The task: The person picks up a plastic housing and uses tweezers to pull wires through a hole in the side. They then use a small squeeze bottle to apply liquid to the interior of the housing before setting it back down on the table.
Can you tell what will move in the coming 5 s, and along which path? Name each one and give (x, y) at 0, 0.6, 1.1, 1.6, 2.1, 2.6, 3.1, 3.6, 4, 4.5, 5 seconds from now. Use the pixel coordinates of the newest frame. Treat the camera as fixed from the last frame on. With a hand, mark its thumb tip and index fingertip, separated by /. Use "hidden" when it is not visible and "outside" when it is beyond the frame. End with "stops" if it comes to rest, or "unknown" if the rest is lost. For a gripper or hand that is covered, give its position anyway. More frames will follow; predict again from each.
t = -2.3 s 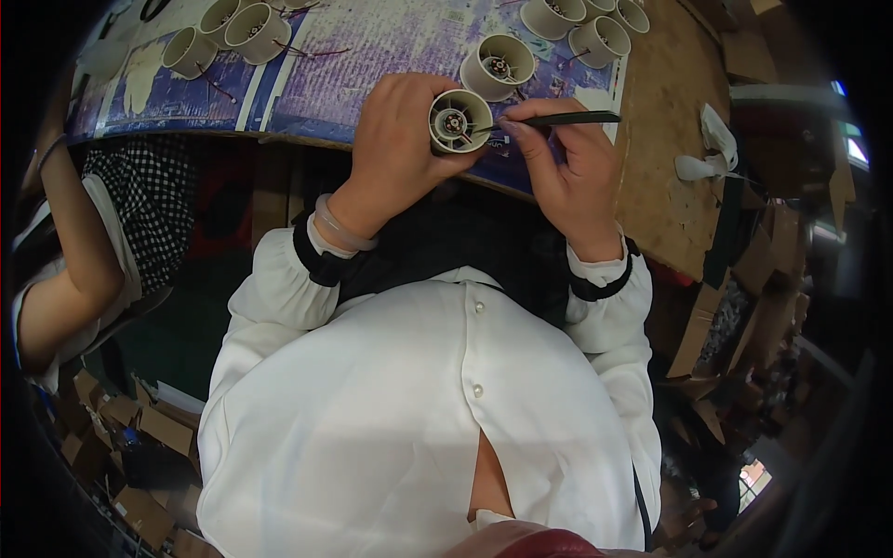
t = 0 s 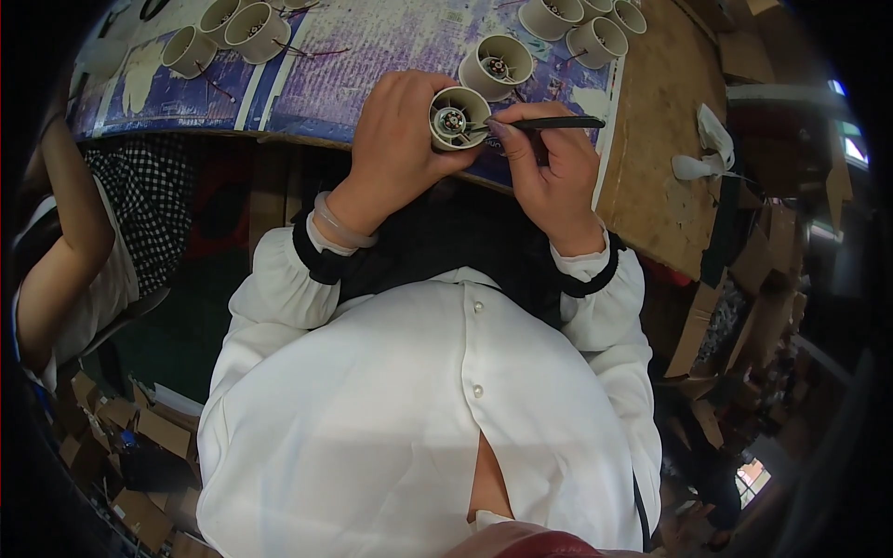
black tweezers: (541, 123) (532, 126) (538, 128) (534, 128) (641, 137) (637, 22) (663, 94) (645, 187) (574, 192) (529, 201) (583, 167)
white round plastic housing with wires: (459, 119) (459, 120) (460, 119) (459, 121) (478, 120) (509, 108) (534, 140) stops
white round plastic housing with wires: (597, 42) (597, 42) (597, 42) (597, 42) (597, 42) (597, 42) (614, 75) (478, 131) (469, 136) (467, 129) (440, 89)
left hand: (472, 143)/(456, 88) (473, 141)/(455, 88) (473, 141)/(456, 88) (473, 142)/(456, 89) (476, 146)/(459, 82) (470, 131)/(454, 63) (429, 77)/(422, 37) (482, 188)/(507, 90) (486, 199)/(491, 95) (488, 194)/(480, 88) (431, 86)/(463, 70)
right hand: (501, 125)/(501, 118) (497, 127)/(499, 118) (498, 126)/(500, 118) (499, 128)/(501, 121) (603, 127)/(607, 111) (625, 38)/(625, 34) (642, 102)/(642, 86) (582, 158)/(586, 148) (533, 174)/(535, 161) (497, 180)/(502, 154) (523, 150)/(526, 131)

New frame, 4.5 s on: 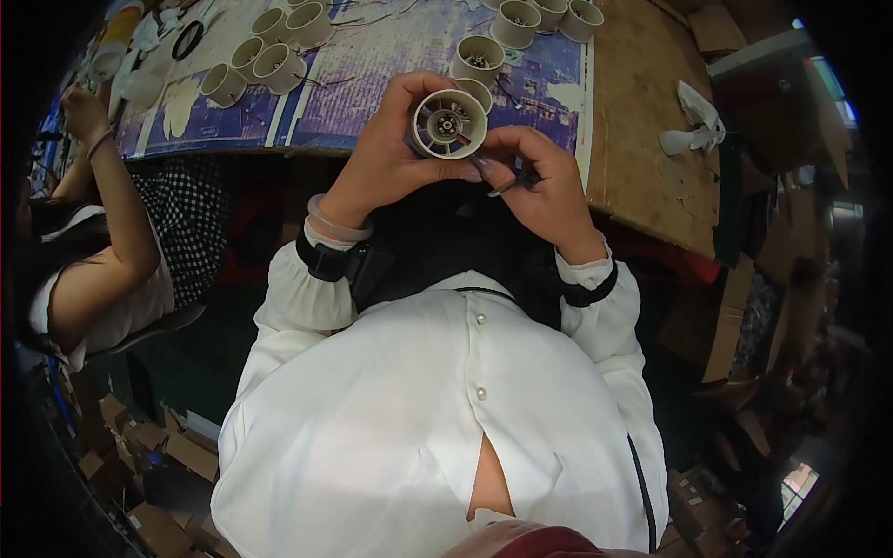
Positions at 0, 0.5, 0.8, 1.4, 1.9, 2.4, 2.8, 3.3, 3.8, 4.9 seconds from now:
black tweezers: (513, 181) (552, 139) (516, 122) (525, 152) (542, 178) (504, 187) (518, 168) (482, 223) (482, 230) (517, 192)
white round plastic housing with wires: (449, 126) (422, 97) (423, 88) (423, 99) (435, 112) (447, 119) (444, 124) (443, 125) (442, 128) (426, 117)
left hand: (474, 177)/(451, 89) (410, 91)/(440, 81) (377, 57)/(453, 73) (413, 95)/(438, 71) (450, 158)/(436, 67) (459, 165)/(448, 80) (460, 176)/(449, 83) (461, 178)/(450, 86) (455, 182)/(448, 89) (438, 143)/(441, 80)
right hand: (482, 166)/(482, 143) (495, 134)/(497, 119) (459, 124)/(481, 86) (485, 143)/(497, 108) (513, 141)/(507, 119) (475, 159)/(478, 129) (473, 163)/(477, 143) (494, 175)/(480, 153) (487, 182)/(475, 167) (484, 153)/(485, 136)

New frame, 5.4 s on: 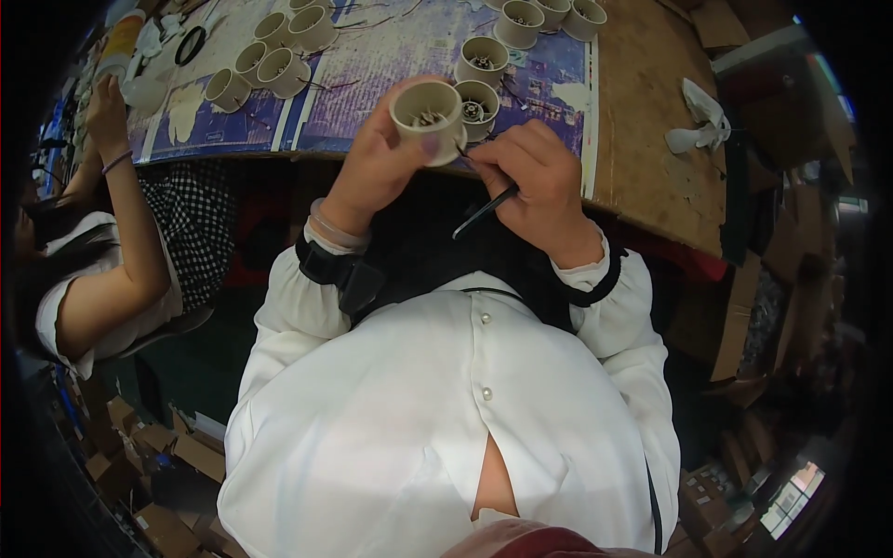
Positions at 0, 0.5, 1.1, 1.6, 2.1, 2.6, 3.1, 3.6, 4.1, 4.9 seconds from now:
black tweezers: (493, 205) (486, 187) (463, 208) (607, 142) (606, 129) (594, 114) (583, 94) (550, 94) (547, 107) (564, 145)
white round plastic housing with wires: (428, 121) (413, 108) (400, 115) (405, 122) (400, 101) (383, 103) (413, 119) (426, 125) (434, 109) (434, 143)
left hand: (437, 145)/(441, 82) (416, 119)/(424, 67) (436, 137)/(416, 85) (433, 142)/(408, 92) (428, 116)/(405, 82) (417, 121)/(396, 79) (445, 141)/(425, 89) (459, 156)/(440, 95) (470, 148)/(444, 83) (454, 168)/(440, 106)
right hand: (479, 167)/(482, 155) (469, 153)/(470, 134) (470, 163)/(454, 153) (562, 117)/(552, 117) (575, 126)/(574, 123) (570, 120)/(570, 112) (592, 85)/(573, 83) (564, 88)/(543, 81) (559, 105)/(540, 80) (525, 145)/(537, 126)

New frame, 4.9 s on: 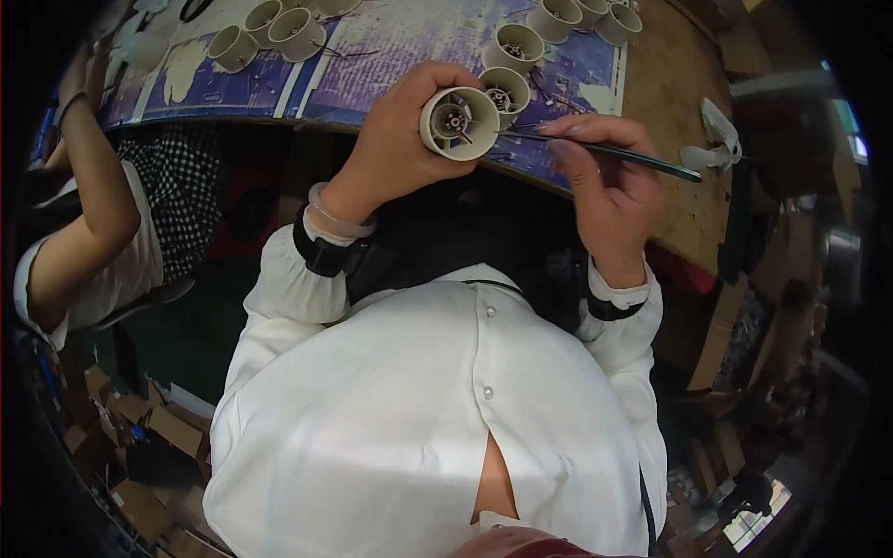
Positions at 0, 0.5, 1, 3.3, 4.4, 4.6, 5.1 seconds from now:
black tweezers: (603, 149) (553, 134) (548, 134) (548, 132) (557, 119) (556, 117) (549, 116)
right hand: (563, 142)/(579, 126) (510, 137)/(518, 120) (503, 138)/(514, 123) (498, 131)/(510, 118) (507, 120)/(510, 107) stops

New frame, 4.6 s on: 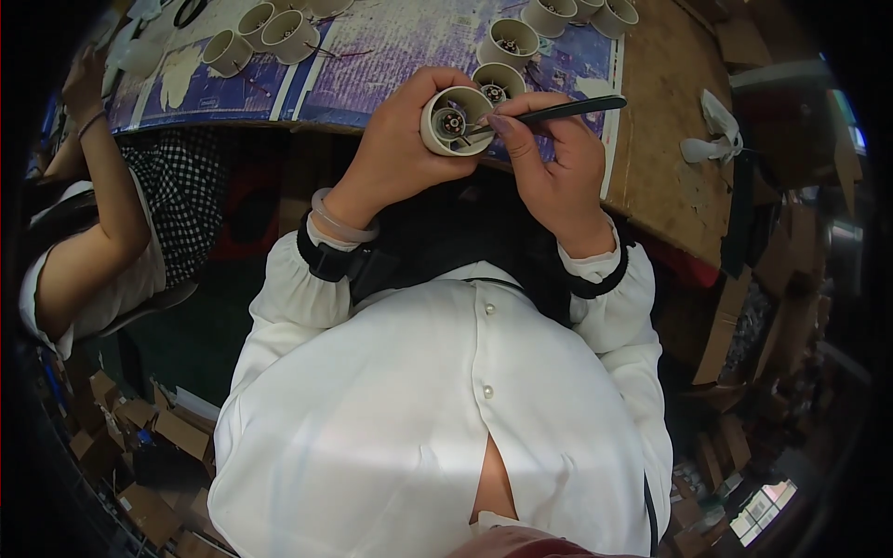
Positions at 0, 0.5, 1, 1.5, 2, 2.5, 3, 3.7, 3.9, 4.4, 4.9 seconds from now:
black tweezers: (548, 113) (542, 112) (551, 119) (543, 119) (539, 119) (540, 117) (613, 91) hidden hidden hidden (650, 111)
white round plastic housing with wires: (457, 120) (457, 121) (452, 118) (455, 120) (455, 119) (455, 117) (483, 146) (495, 75) (480, 81) (459, 82) (459, 82)
white round plastic housing with wires: (509, 43) (509, 43) (509, 43) (509, 43) (509, 43) (509, 43) (509, 43) (518, 9) (512, 10) (505, 4) (505, 4)
right hand: (499, 120)/(502, 107) (494, 116)/(498, 107) (496, 122)/(501, 110) (490, 124)/(496, 111) (490, 126)/(496, 113) (498, 123)/(502, 110) (626, 115)/(631, 101) (542, 33)/(533, 15) (540, 33)/(530, 15) (557, 9)/outside (392, 170)/(389, 103)

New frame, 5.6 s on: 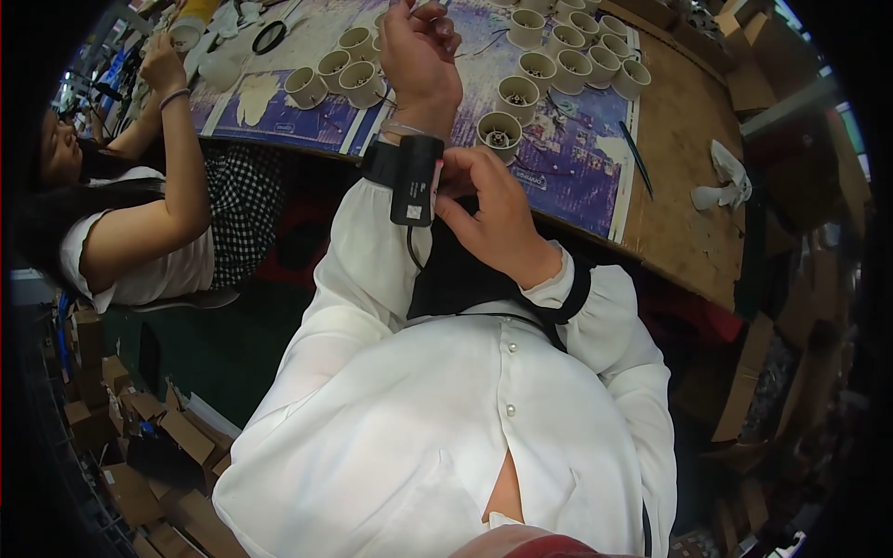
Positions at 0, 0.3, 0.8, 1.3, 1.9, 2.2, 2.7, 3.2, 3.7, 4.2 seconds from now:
left hand: (396, 3)/(412, 8) outside outside outside (641, 220)/(636, 174) (631, 217)/(625, 178) (624, 211)/(626, 160) (652, 236)/(641, 175) (652, 246)/(644, 185) (660, 247)/(648, 223)
right hand: (436, 201)/(442, 160) (447, 208)/(452, 164) (411, 227)/(401, 171) (537, 103)/(511, 78) (702, 40)/(688, 27) (659, 26)/(643, 17) (625, 28)/(604, 26) (708, 64)/(686, 54) (753, 94)/(733, 71) (730, 87)/(702, 77)

